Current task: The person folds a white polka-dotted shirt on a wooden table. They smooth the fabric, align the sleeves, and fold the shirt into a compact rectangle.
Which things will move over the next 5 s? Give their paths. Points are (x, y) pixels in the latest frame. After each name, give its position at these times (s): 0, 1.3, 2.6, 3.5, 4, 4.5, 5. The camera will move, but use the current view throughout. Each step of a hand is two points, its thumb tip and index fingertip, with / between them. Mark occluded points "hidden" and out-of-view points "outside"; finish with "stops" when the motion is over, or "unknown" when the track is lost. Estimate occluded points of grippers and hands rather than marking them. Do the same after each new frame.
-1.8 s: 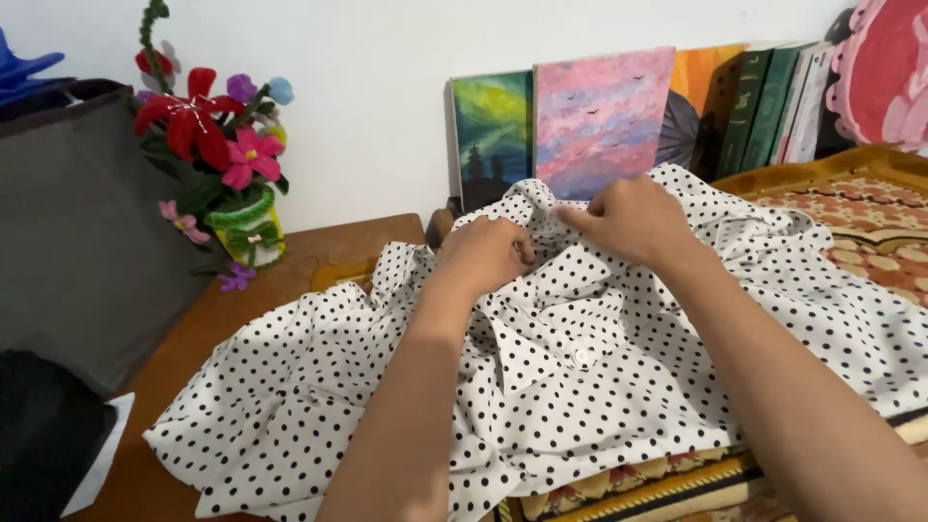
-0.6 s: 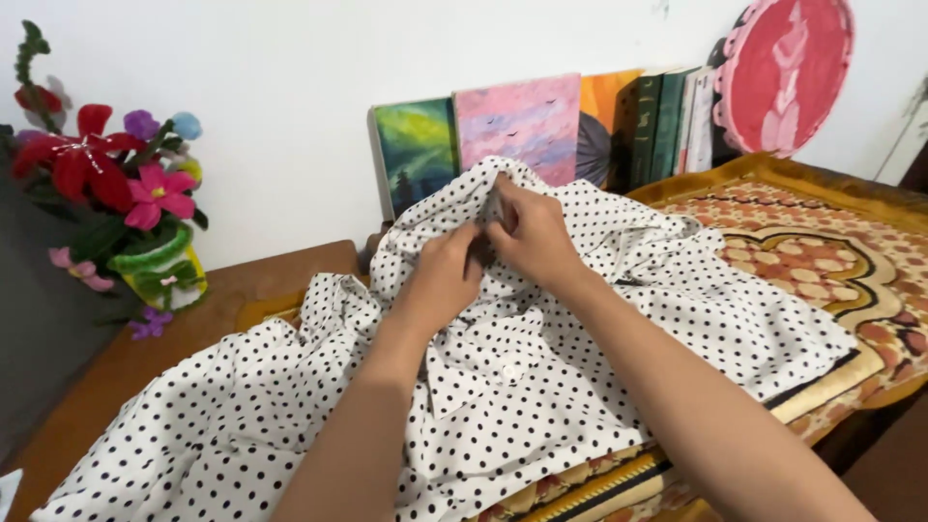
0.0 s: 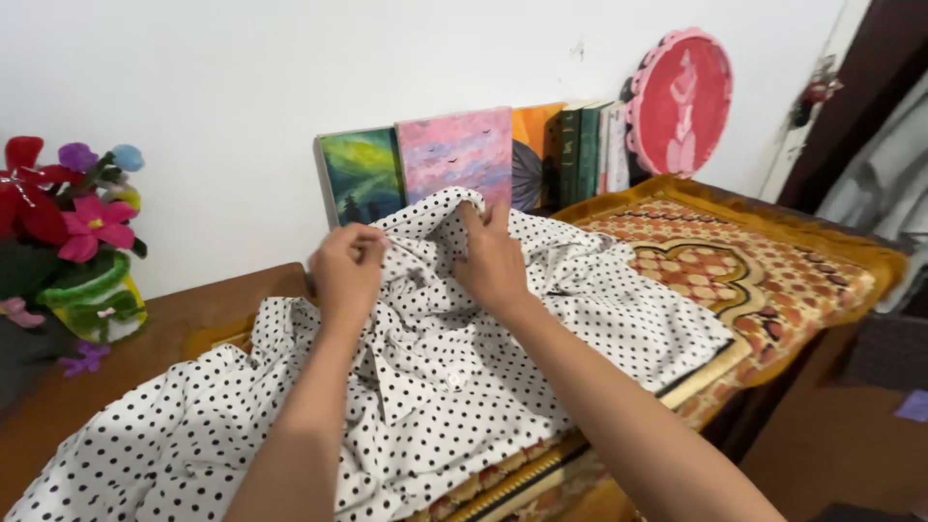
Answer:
left hand: (384, 243)/(387, 242) (417, 269)/(412, 264) (407, 285)/(407, 288) (340, 217)/(343, 227) (422, 282)/(444, 276) (407, 300)/(403, 290) (403, 295)/(404, 289)
right hand: (465, 263)/(462, 209) (463, 263)/(458, 228) (468, 281)/(455, 213) (484, 281)/(483, 238) (490, 247)/(484, 227) (443, 302)/(476, 223) (428, 296)/(482, 218)

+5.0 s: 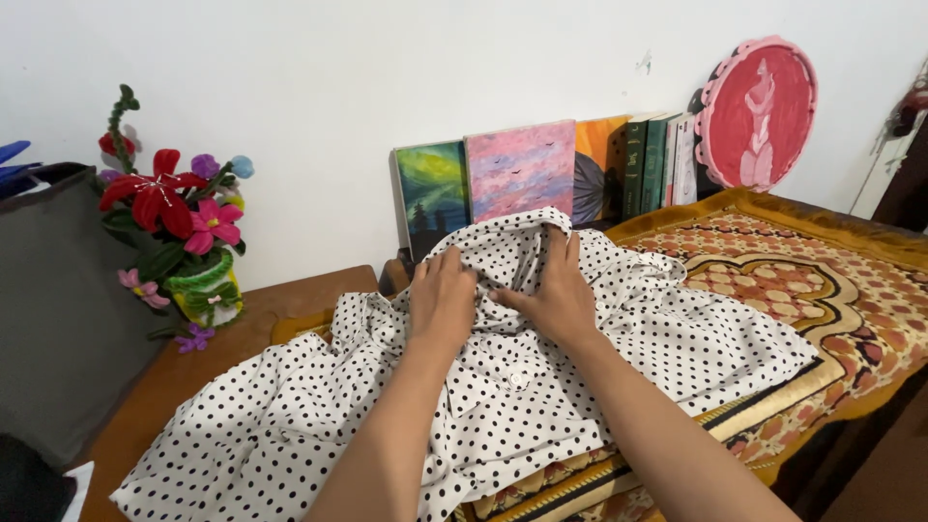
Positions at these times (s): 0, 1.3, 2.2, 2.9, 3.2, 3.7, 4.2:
left hand: (467, 299)/(469, 293) (473, 301)/(472, 298) (498, 324)/(493, 323) (454, 295)/(461, 288) (486, 320)/(512, 319) (482, 296)/(497, 300) (489, 303)/(494, 315)
right hand: (493, 300)/(548, 227) (544, 262)/(547, 258) (528, 287)/(519, 295) (528, 258)/(539, 273) (555, 241)/(561, 258) (549, 262)/(560, 274) (560, 252)/(565, 263)

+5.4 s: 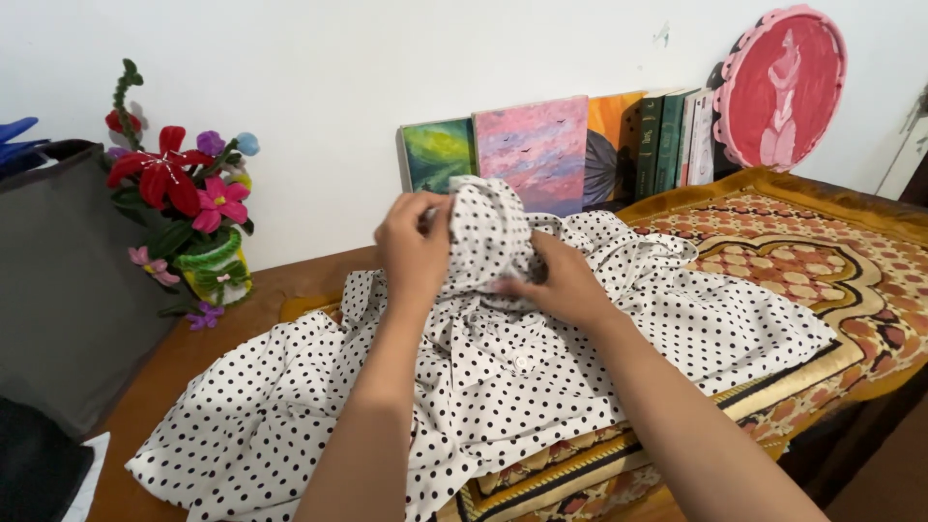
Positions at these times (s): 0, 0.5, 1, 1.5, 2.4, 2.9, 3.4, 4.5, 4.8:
left hand: (447, 204)/(450, 209) (343, 175)/(349, 185) (489, 265)/(510, 223) (541, 265)/(507, 224) (478, 219)/(488, 207) (485, 287)/(471, 256) (461, 261)/(470, 267) (474, 329)/(427, 305) (391, 324)/(391, 293)
right hand: (486, 288)/(510, 258) (581, 254)/(589, 217) (530, 259)/(530, 202) (523, 243)/(566, 238) (518, 252)/(515, 229) (533, 243)/(545, 232) (575, 184)/(580, 154) (560, 177)/(560, 140) (485, 270)/(493, 273)

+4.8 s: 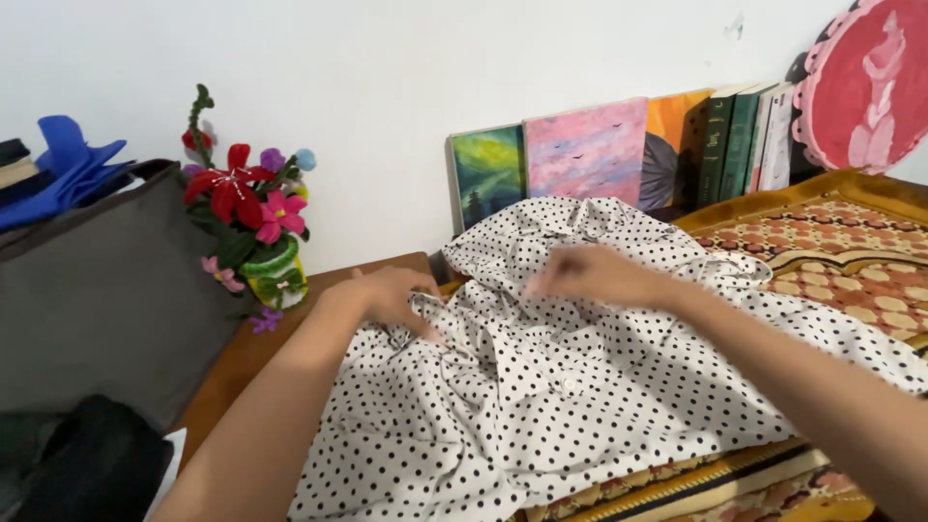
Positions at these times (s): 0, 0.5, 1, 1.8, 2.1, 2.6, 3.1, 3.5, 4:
white polka-dotted shirt: (558, 360) (521, 374) (525, 356) (541, 366) (545, 374) (533, 357) (551, 362) (567, 343) (568, 347)
left hand: (438, 336)/(438, 303) (407, 372)/(400, 334) (408, 261)/(403, 264) (426, 301)/(420, 314) (492, 337)/(475, 297) (388, 229)/(398, 212) (475, 311)/(464, 285) (455, 278)/(449, 272) (496, 339)/(492, 333)
right hand: (534, 288)/(541, 289) (561, 222)/(555, 220) (569, 202)/(576, 167) (613, 232)/(621, 231) (594, 299)/(599, 257) (495, 215)/(495, 207) (658, 331)/(653, 260) (686, 227)/(696, 240) (652, 198)/(649, 196)

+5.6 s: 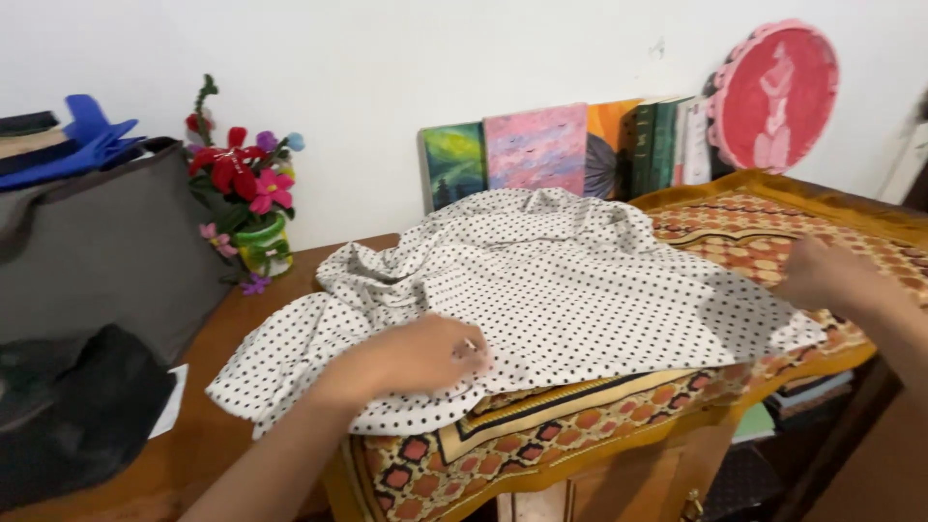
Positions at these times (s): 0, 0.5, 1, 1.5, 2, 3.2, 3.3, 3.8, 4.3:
white polka-dotted shirt: (519, 302) (519, 299) (516, 298) (509, 296) (496, 305) (500, 312) (501, 312) (483, 311) (482, 311)
left hand: (479, 365)/(483, 357) (365, 334)/(311, 341) (307, 348)/(288, 330) (309, 376)/(299, 343) (335, 285)/(348, 255) (330, 278)/(319, 263) (333, 283)/(326, 268) (560, 293)/(559, 277) (580, 288)/(580, 281)
right hand: (783, 292)/(798, 287) (458, 318)/(455, 301) (440, 322)/(439, 306) (434, 334)/(435, 304) (419, 323)/(421, 302) (400, 295)/(402, 278) (412, 295)/(416, 276) (606, 259)/(605, 247) (655, 261)/(682, 260)

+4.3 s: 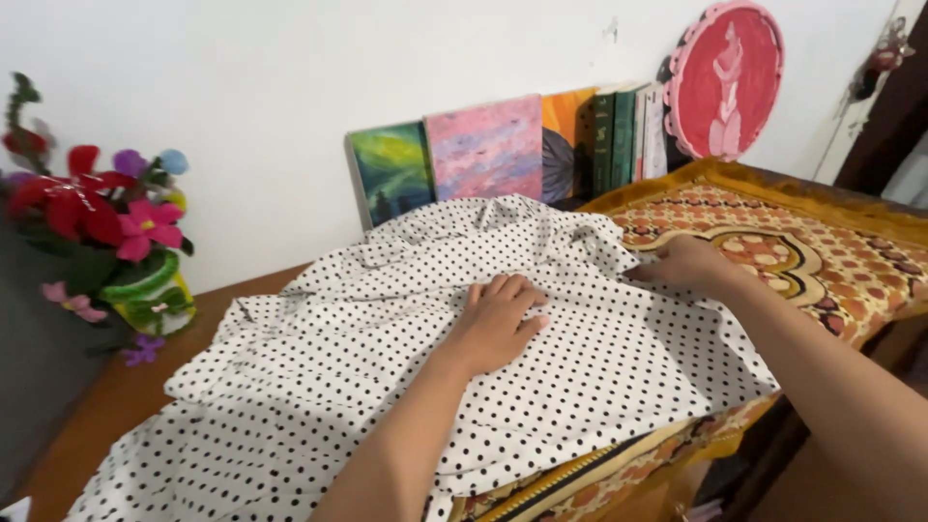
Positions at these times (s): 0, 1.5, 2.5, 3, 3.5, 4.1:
left hand: (547, 320)/(545, 308) (559, 319)/(562, 298) (556, 322)/(558, 299) (559, 322)/(561, 300) (554, 319)/(538, 285) (528, 298)/(505, 276)
right hand: (622, 274)/(649, 267) (648, 235)/(656, 228) (623, 268)/(672, 271) (668, 200)/(665, 180) (734, 297)/(803, 321) (814, 351)/(823, 367)

